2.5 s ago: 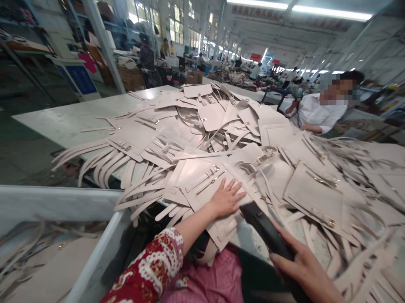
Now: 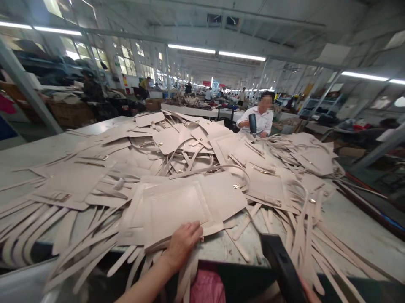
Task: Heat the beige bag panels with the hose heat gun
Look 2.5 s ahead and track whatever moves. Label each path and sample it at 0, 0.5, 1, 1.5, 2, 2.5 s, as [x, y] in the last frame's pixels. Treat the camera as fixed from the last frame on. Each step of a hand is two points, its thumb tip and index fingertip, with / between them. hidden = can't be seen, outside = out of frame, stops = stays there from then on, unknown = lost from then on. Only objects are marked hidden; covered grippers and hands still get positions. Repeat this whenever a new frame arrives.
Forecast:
black hose heat gun: hidden [234, 248] [230, 246] [209, 192] [204, 190] [205, 198]
beige bag panel with rectangular pocket: [182, 207] [185, 211] [185, 212] [178, 229] [173, 225] [167, 220]
left hand: [198, 239]/[204, 233] [196, 249]/[201, 245] [195, 254]/[200, 250] [197, 262]/[197, 262] unknown

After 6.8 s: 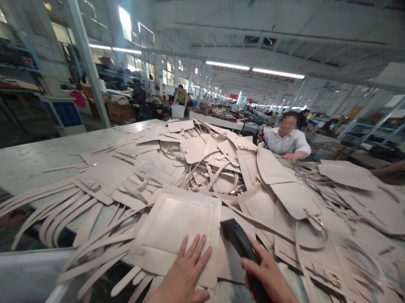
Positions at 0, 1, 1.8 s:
black hose heat gun: [242, 247] [230, 242] [229, 230]
beige bag panel with rectangular pocket: [180, 231] [182, 237] [191, 245]
left hand: [202, 300]/[214, 249] [213, 209]/[212, 205] [211, 212]/[216, 210]
right hand: [242, 256]/[243, 234] [232, 259]/[234, 236] [226, 233]/[233, 222]

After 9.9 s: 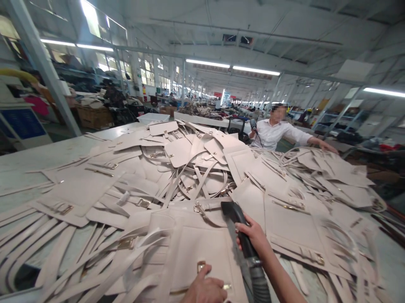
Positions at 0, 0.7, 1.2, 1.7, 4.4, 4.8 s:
black hose heat gun: [240, 228] [259, 257] outside hidden hidden outside
beige bag panel with zipper and buckle: [201, 261] [205, 268] [216, 255] [216, 263] hidden hidden
beige bag panel with zipper and long straps: hidden hidden hidden hidden [209, 234] [195, 246]
left hand: [223, 300]/[216, 301] [186, 254]/[195, 241] [190, 242]/[199, 233] [193, 239]/[199, 225] [241, 228]/[245, 214] [195, 236]/[197, 215]
right hand: [236, 223]/[236, 213] [256, 271]/[260, 244] outside/[191, 297] unknown

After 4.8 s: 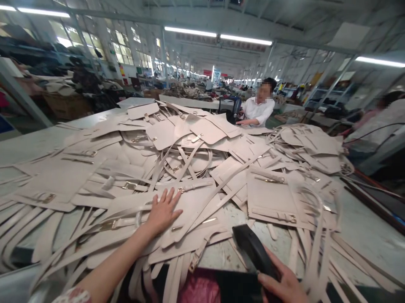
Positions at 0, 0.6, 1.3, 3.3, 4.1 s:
black hose heat gun: [254, 252] [245, 223] [207, 213] [138, 224] outside
beige bag panel with zipper and long straps: [180, 219] [162, 246] [152, 251] [132, 270] [157, 241]
left hand: [180, 211]/[181, 194] [169, 229]/[171, 206] [151, 246]/[153, 220] outside/[115, 289] [123, 274]/[135, 279]
right hand: [261, 269]/[258, 245] [239, 230]/[246, 211] [203, 214]/[201, 200] [132, 228]/[132, 215] outside/[130, 300]

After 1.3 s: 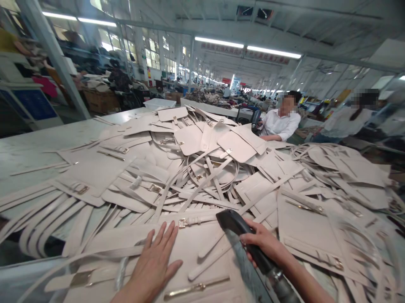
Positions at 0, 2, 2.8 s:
black hose heat gun: [243, 235] [171, 234] outside
beige bag panel with zipper and long straps: [177, 265] [159, 284] [186, 256]
left hand: [176, 258]/[180, 228] outside/[139, 301] [153, 290]/[162, 297]
right hand: [240, 236]/[233, 217] [167, 238]/[164, 221] outside

